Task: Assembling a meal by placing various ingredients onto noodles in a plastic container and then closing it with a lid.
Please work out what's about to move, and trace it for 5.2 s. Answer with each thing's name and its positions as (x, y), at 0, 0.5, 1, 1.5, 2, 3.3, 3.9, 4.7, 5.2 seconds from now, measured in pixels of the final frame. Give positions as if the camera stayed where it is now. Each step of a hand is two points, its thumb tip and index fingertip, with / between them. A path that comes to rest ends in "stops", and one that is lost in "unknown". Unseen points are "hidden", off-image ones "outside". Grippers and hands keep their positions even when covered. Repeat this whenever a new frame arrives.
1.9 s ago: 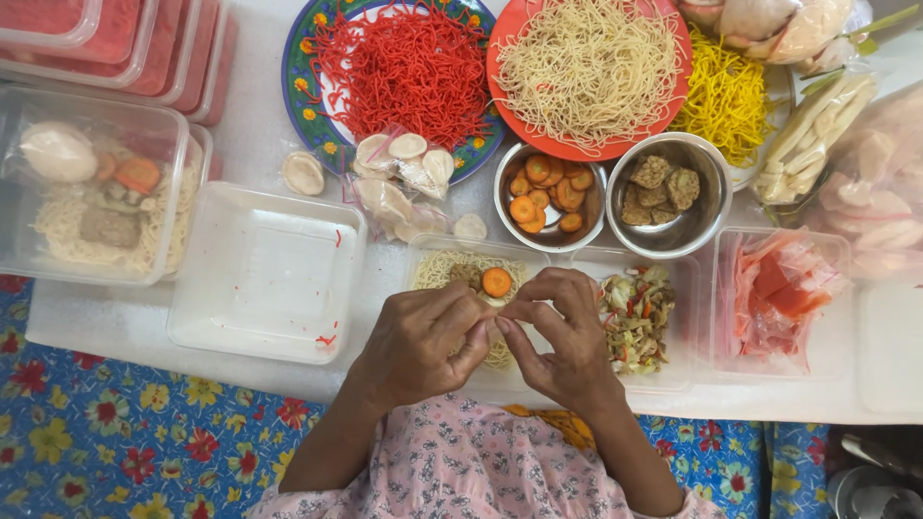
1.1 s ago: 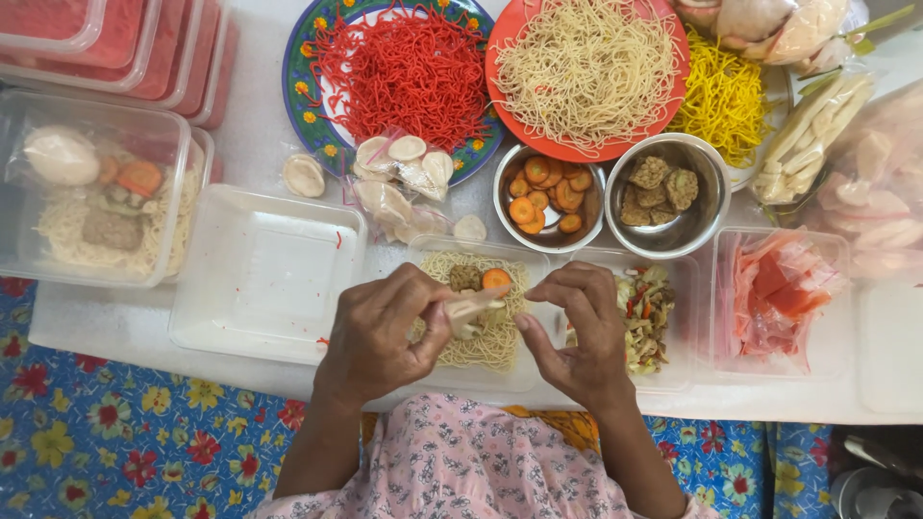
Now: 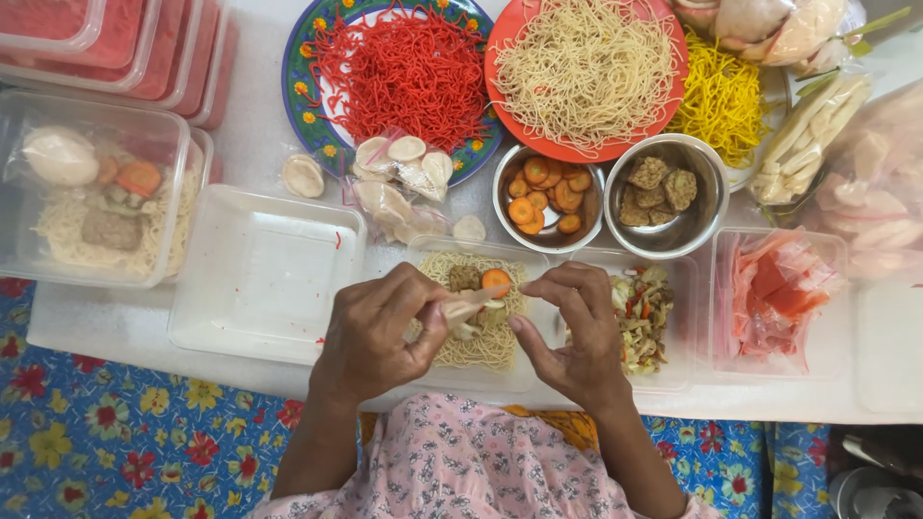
small plastic packet of round crackers: (469, 303) (487, 323) (461, 306) (494, 321) (463, 305) (476, 309) (487, 325) stops
left hand: (436, 299)/(445, 307) (469, 311)/(466, 326) (434, 303)/(440, 312) (486, 323)/(477, 335) (434, 300)/(440, 308) (446, 303)/(453, 315) (473, 315)/(464, 331) (493, 324)/(483, 336) (469, 311)/(465, 322)
right hand: (517, 313)/(527, 291) (506, 315)/(509, 314) (520, 315)/(528, 297) (501, 325)/(503, 323) (537, 308)/(536, 310) (520, 317)/(529, 295) (505, 319)/(507, 318) (499, 323)/(502, 316) (508, 319)/(507, 318)

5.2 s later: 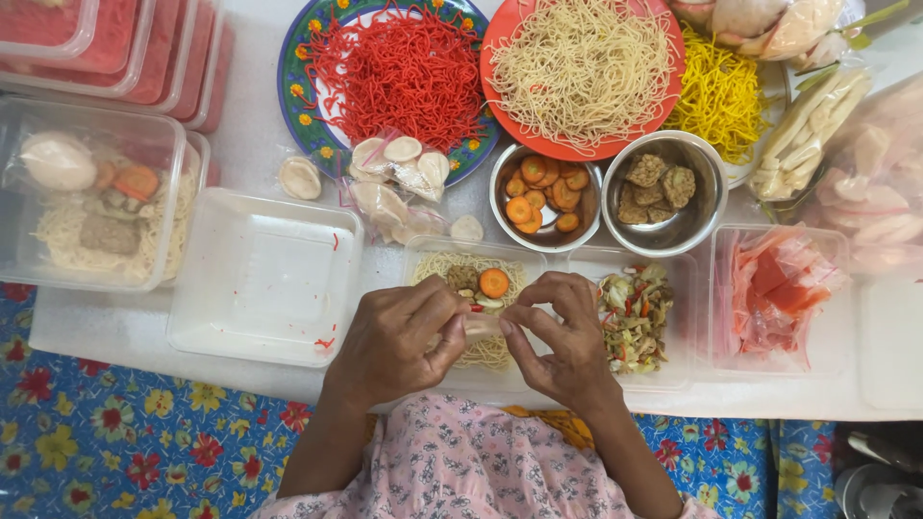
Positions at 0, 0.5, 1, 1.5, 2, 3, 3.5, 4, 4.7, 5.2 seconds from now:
small plastic packet of round crackers: (482, 324) (457, 305) (485, 326) (463, 309) (487, 328) (476, 306) (480, 321) (476, 314) (512, 328) (477, 329)
left hand: (464, 311)/(460, 322) (431, 301)/(435, 314) (479, 322)/(467, 340) (430, 303)/(434, 316) (491, 327)/(475, 341) (455, 315)/(459, 328) (464, 317)/(459, 333) (439, 312)/(447, 313) (483, 345)/(490, 330) (456, 335)/(457, 320)
right hand: (504, 318)/(504, 318) (523, 311)/(527, 296) (497, 326)/(496, 325) (516, 312)/(516, 314) (494, 328)/(498, 323) (506, 326)/(515, 303) (499, 323)/(501, 321) (494, 349)/(524, 281) (512, 332)/(515, 307) (483, 328)/(484, 274)

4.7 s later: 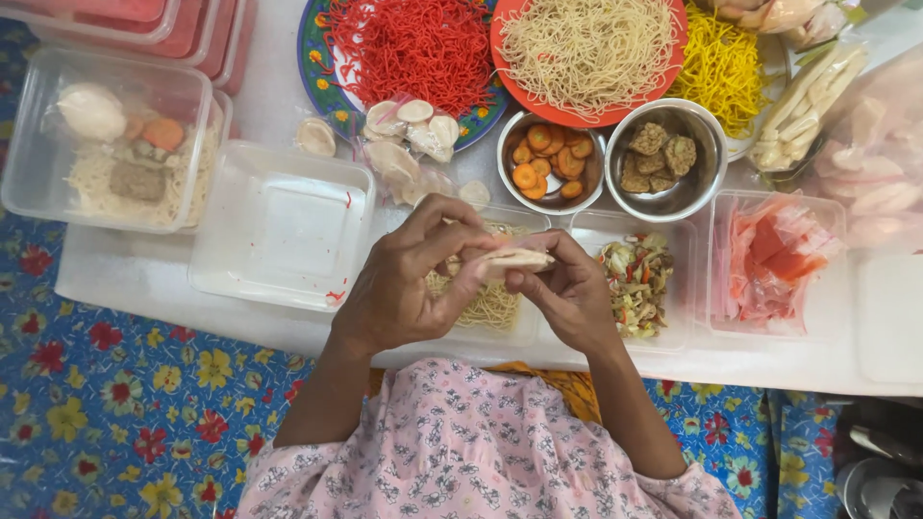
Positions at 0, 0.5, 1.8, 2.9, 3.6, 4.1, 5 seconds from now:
small plastic packet of round crackers: (515, 259) (481, 266) (423, 240) (440, 247) (442, 248) (448, 245) (451, 241)
left hand: (488, 260)/(495, 247) (462, 267)/(463, 254) (391, 246)/(391, 225) (432, 262)/(427, 252) (440, 266)/(427, 252) (458, 261)/(441, 252) (459, 255)/(444, 239)
right hand: (515, 273)/(518, 250) (488, 267)/(489, 217) (433, 244)/(447, 217) (448, 254)/(451, 232) (459, 263)/(459, 239) (479, 259)/(480, 225) (502, 257)/(504, 234)

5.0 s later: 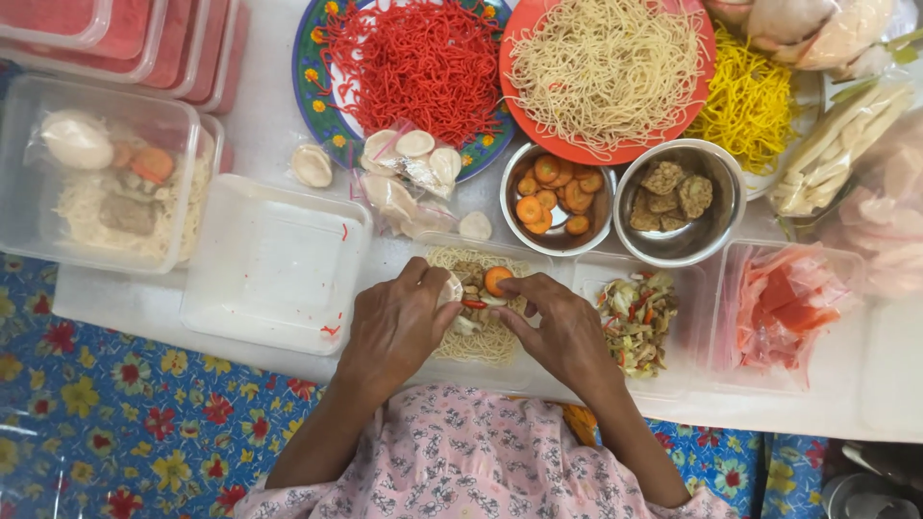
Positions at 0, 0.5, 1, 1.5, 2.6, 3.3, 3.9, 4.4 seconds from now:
left hand: (454, 305)/(440, 286) (451, 305)/(438, 284) (431, 293)/(424, 286) (469, 305)/(456, 306) (463, 323)/(451, 325) (427, 290)/(425, 278) (459, 320)/(456, 306) (453, 332)/(457, 315)
right hand: (499, 312)/(502, 286) (499, 313)/(501, 290) (493, 308)/(492, 295) (530, 316)/(526, 301) (474, 308)/(473, 294) (493, 302)/(495, 286) (503, 342)/(502, 325) outside/(920, 384)

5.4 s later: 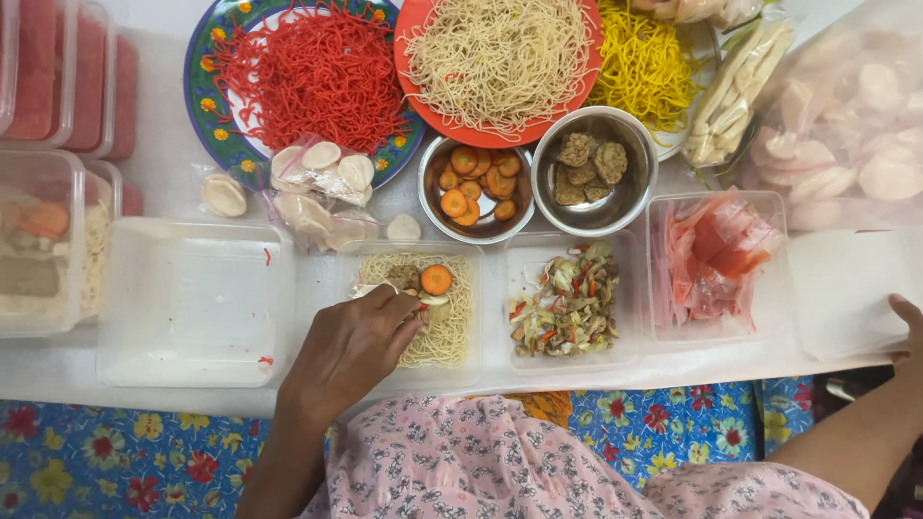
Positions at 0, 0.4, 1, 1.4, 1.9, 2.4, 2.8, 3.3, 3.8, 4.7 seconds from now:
clear plastic lid: hidden hidden hidden (465, 236) (608, 161) (714, 244) (696, 256) (661, 244) (671, 257) (638, 280)
clear plastic lid: hidden hidden hidden (448, 248) (416, 242) outside outside outside outside (223, 18)
left hand: (420, 320)/(413, 312) (405, 314)/(396, 315) (434, 367)/(440, 272) (321, 314)/(390, 273) (353, 281)/(389, 252) outside outside outside outside (137, 48)/(177, 51)

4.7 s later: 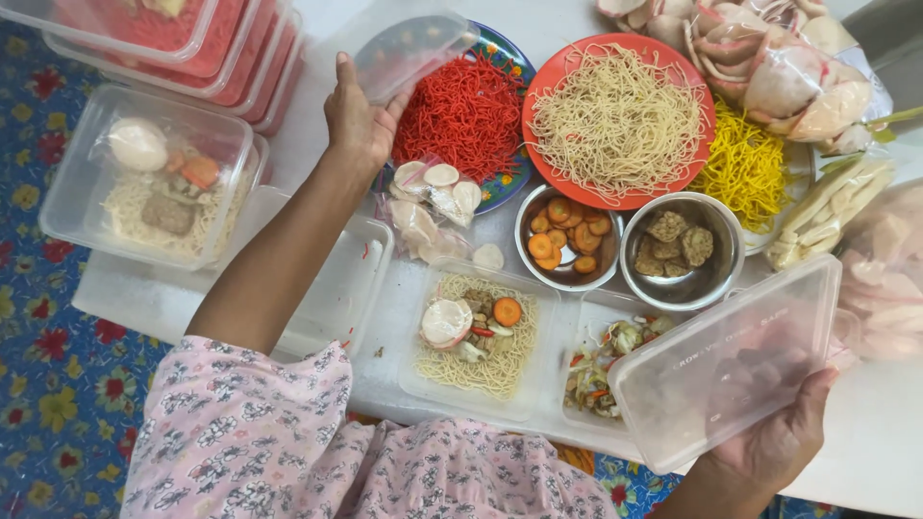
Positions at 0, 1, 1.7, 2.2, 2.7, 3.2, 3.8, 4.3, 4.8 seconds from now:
clear plastic lid: (725, 362) (639, 336) (579, 339) (579, 358) (468, 331) (488, 338) (485, 340) (483, 344) (479, 346)
left hand: (341, 59)/(358, 67) (372, 70)/(352, 65) (492, 304)/(510, 296) (459, 332)/(451, 322) (379, 322)/(391, 281) (424, 331)/(421, 283) (417, 332)/(425, 291) stops
right hand: (830, 371)/(810, 332) (755, 335)/(740, 320) (720, 340)/(704, 315) (686, 413)/(683, 365) (618, 336)/(605, 302) (566, 322)/(570, 293) (557, 319)/(563, 283) (554, 331)/(562, 294) (555, 339)/(562, 300)

